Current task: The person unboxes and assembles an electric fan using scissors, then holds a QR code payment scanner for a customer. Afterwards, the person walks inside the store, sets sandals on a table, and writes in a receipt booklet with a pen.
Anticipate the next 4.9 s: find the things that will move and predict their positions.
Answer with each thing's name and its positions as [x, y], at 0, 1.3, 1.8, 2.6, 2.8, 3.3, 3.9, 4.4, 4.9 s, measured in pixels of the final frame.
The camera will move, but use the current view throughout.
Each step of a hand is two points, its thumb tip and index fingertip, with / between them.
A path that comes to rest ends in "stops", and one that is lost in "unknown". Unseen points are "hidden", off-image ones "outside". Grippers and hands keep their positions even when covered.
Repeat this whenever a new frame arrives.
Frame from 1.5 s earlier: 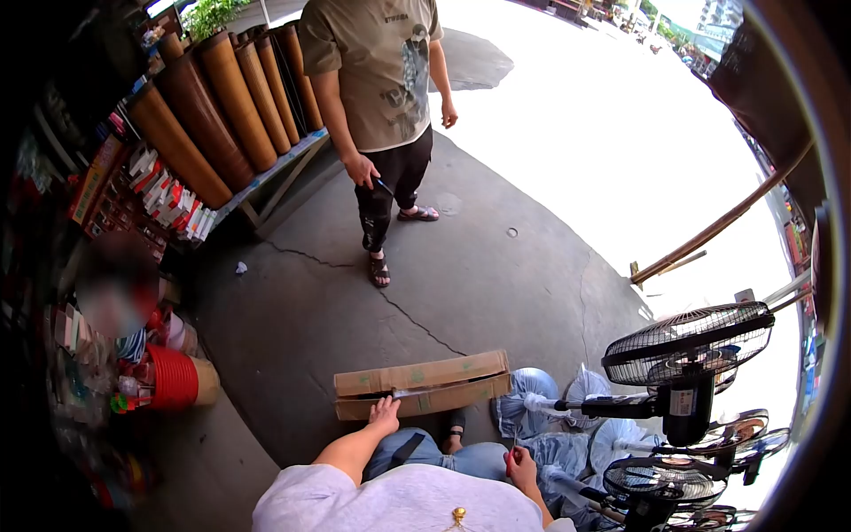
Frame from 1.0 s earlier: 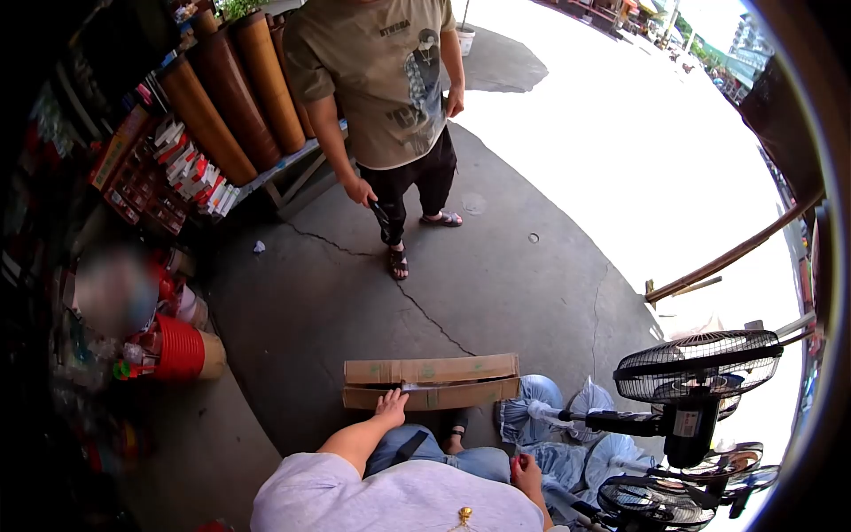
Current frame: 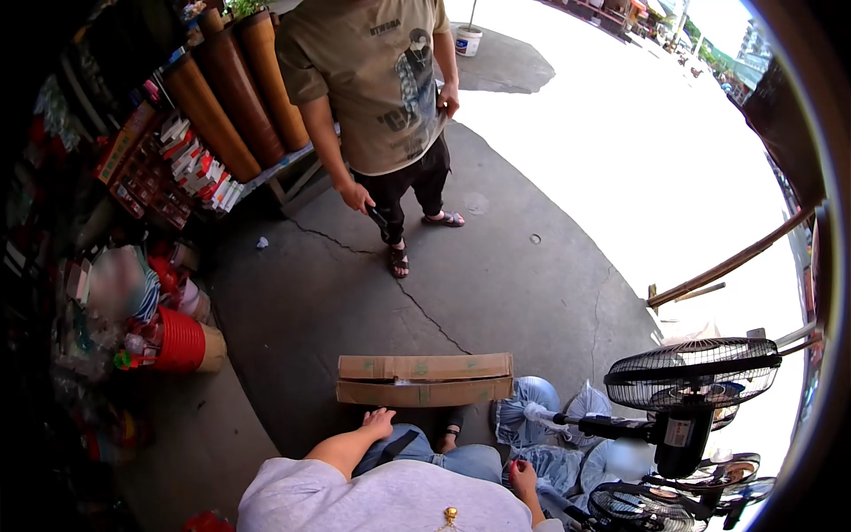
red-handled scissors: [519, 465] [455, 411] [417, 384] stops
black fan head with control column: [678, 410] [678, 410] [678, 410] [661, 394] [657, 382] [628, 412] stops
left hand: [388, 423]/[393, 414] [379, 419]/[384, 414] [336, 399]/[341, 396] [599, 439]/[613, 422] [601, 437]/[608, 429] [611, 436]/[621, 421] [611, 436]/[625, 418] [610, 435]/[621, 417] [611, 433]/[618, 420]
right hand: [508, 463]/[516, 465] [445, 415]/[465, 410] [422, 406]/[426, 399] [570, 453]/[571, 451] [589, 433]/[589, 429] [590, 431]/[588, 432] [588, 433]/[596, 433] [585, 430]/[590, 429] [589, 432]/[597, 433]

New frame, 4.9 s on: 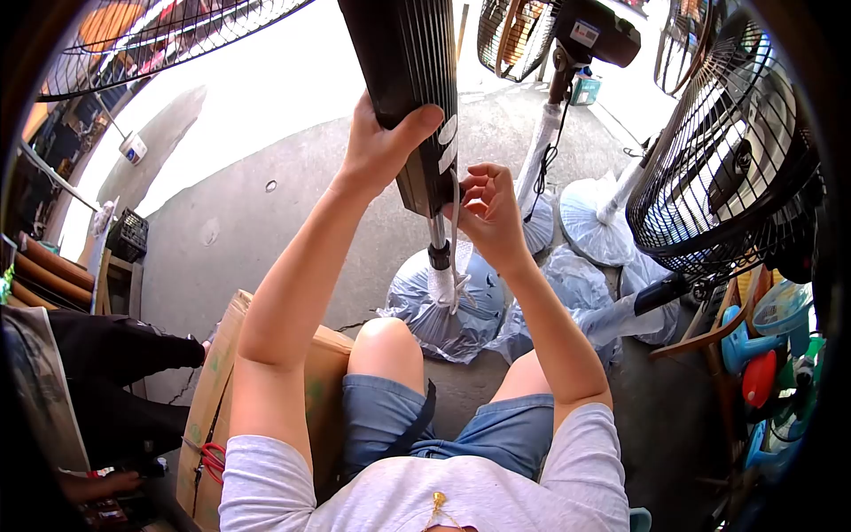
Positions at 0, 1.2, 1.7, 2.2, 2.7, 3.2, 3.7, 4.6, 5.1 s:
black fan head with control column: [403, 60] [383, 34] [324, 19] [230, 59] [115, 59] hidden hidden hidden hidden
fan stand with plastic-wrapped round base: [443, 286] [439, 291] [444, 316] [450, 336] [446, 331] [446, 338] stops
left hand: [440, 109]/[424, 93] [429, 81]/[421, 72] [361, 83]/[389, 70] [284, 235]/[377, 89] unknown
right hand: [449, 198]/[469, 179] [421, 238]/[431, 199] [397, 240]/[413, 247] [395, 303]/[413, 304] [409, 320]/[425, 302] [202, 350]/[181, 130] unknown

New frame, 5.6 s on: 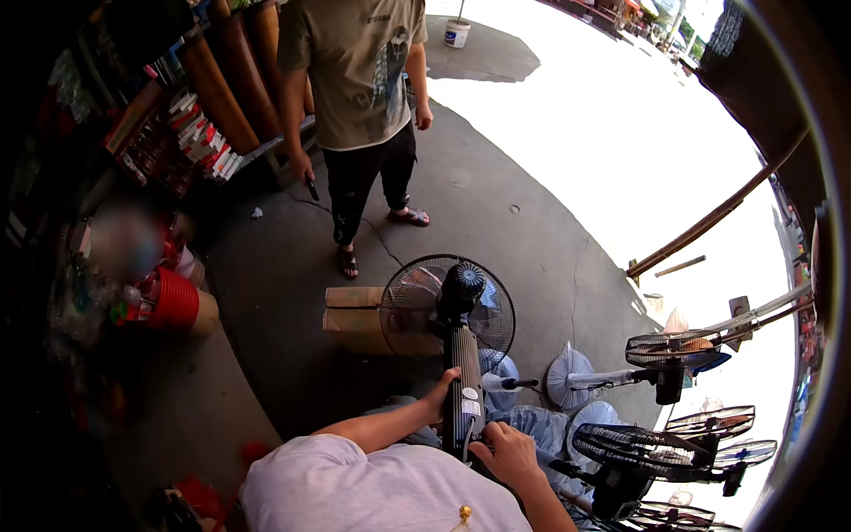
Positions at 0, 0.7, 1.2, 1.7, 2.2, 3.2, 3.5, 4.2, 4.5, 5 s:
black fan head with control column: [456, 329] [457, 329] [460, 330] [460, 331] [459, 330] [467, 331] [451, 333] [429, 288] [458, 265] [528, 239]
fan stand with plastic-wrapped round base: [496, 382] [496, 382] [496, 382] [496, 382] [496, 382] [496, 382] [496, 382] [510, 365] [535, 327] [542, 309]
left hand: [459, 368]/[477, 384] [460, 369]/[479, 384] [462, 362]/[483, 380] [460, 357]/[483, 378] [453, 365]/[474, 388] [466, 346]/[472, 350] [452, 355]/[450, 351] [420, 323]/[409, 322] [455, 288]/[441, 293] [537, 253]/[518, 263]
right hand: [472, 448]/[484, 434] [478, 445]/[487, 427] [482, 440]/[484, 425] [487, 433]/[494, 421] [461, 439]/[481, 439] [483, 464]/[497, 453] [537, 405]/[532, 407] [547, 349]/[548, 352] [563, 318]/[563, 320] [581, 285]/[574, 287]

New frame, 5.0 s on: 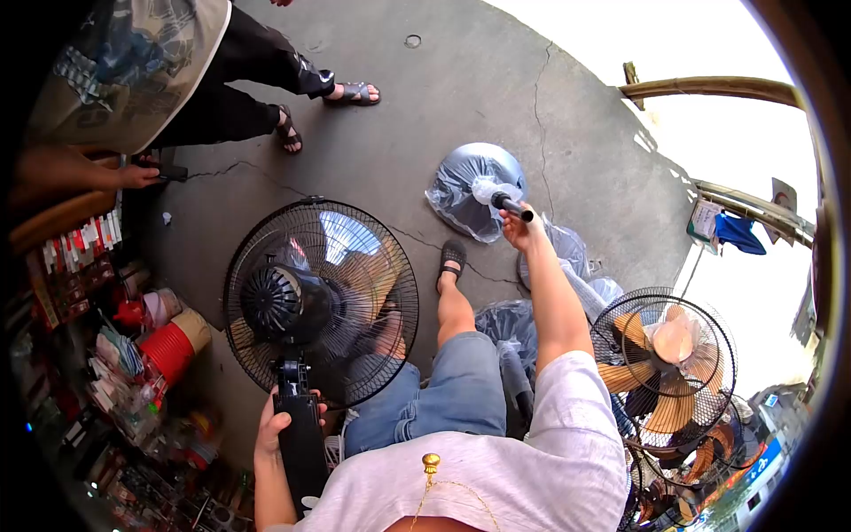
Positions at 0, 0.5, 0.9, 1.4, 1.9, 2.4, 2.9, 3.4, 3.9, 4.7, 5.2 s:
black fan head with control column: [295, 326] [292, 332] [259, 374] [240, 438] [261, 420] [316, 344] [322, 342] [291, 354] [312, 344] stops
fan stand with plastic-wrapped round base: [487, 193] [484, 190] [484, 190] [484, 190] [484, 190] [484, 190] [484, 190] [484, 190] [486, 191] [415, 222] [412, 214]
left hand: [288, 416]/[295, 384] [286, 417]/[291, 389] [255, 457]/[257, 428] [257, 493]/[254, 472] [269, 489]/[266, 466] [259, 431]/[263, 399] [250, 403]/[252, 373] [249, 399]/[243, 373] [218, 337]/[220, 327] [440, 234]/[432, 209] [407, 226]/[395, 194]
right hand: [519, 203]/[505, 210] [484, 314]/[481, 310] [363, 346]/[371, 323] [443, 291]/[454, 256] [387, 302]/[405, 279] [361, 321]/[362, 313] [372, 347]/[377, 335] [431, 314]/[443, 304] [503, 193]/[505, 205] [431, 258]/[445, 207] [394, 232]/[398, 202]

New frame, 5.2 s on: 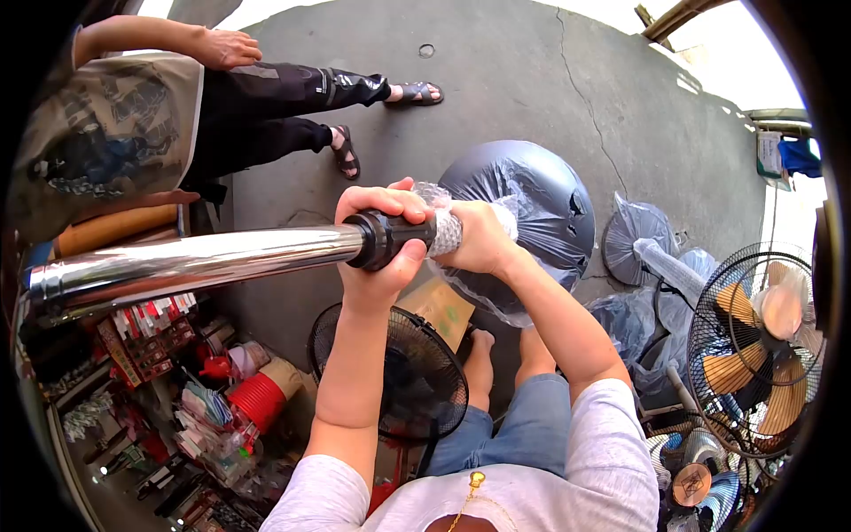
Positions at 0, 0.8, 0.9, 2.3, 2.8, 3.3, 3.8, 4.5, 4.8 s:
fan stand with plastic-wrapped round base: [472, 226] [485, 236] [487, 233] [511, 247] [517, 227] [525, 207] [520, 202] stops
left hand: [420, 242]/[390, 206] [387, 281]/[355, 193] [398, 296]/[410, 186] [424, 306]/[371, 195] [374, 320]/[342, 278] [313, 402]/[300, 390] [304, 434]/[295, 421] [312, 456]/[305, 446] [312, 458]/[306, 448]
right hand: [429, 252]/[427, 216] [427, 253]/[426, 218] [438, 251]/[433, 216] [440, 278]/[437, 246] [497, 245]/[494, 223] [516, 219]/[517, 203] [512, 235]/[517, 223] [519, 234]/[519, 225] [512, 231]/[518, 226]

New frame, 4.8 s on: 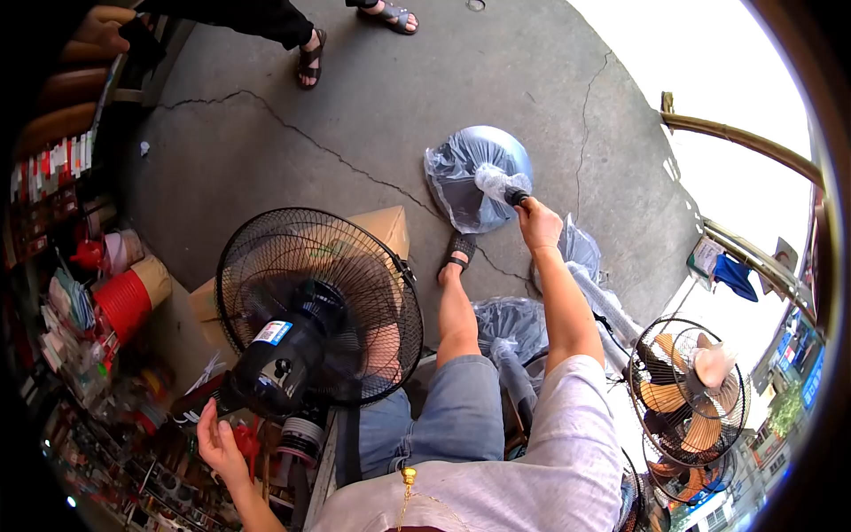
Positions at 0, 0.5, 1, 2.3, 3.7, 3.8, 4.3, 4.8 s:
black fan head with control column: [296, 336] [296, 336] [296, 336] [302, 378] [290, 452] [300, 433] [304, 424] [263, 401]
left hand: [220, 423]/[209, 406] [212, 419]/[201, 402] [204, 421]/[193, 404] [276, 445]/[257, 417] outside/[227, 518] outside/[232, 521] outside/[242, 518] [241, 480]/[225, 456]
right hand: [518, 206]/[525, 205] [530, 199]/[544, 197] [524, 206]/[531, 214] [429, 442]/[432, 435] outside/[325, 521] [410, 510]/[364, 489] [428, 497]/[397, 479] [391, 493]/[372, 470]

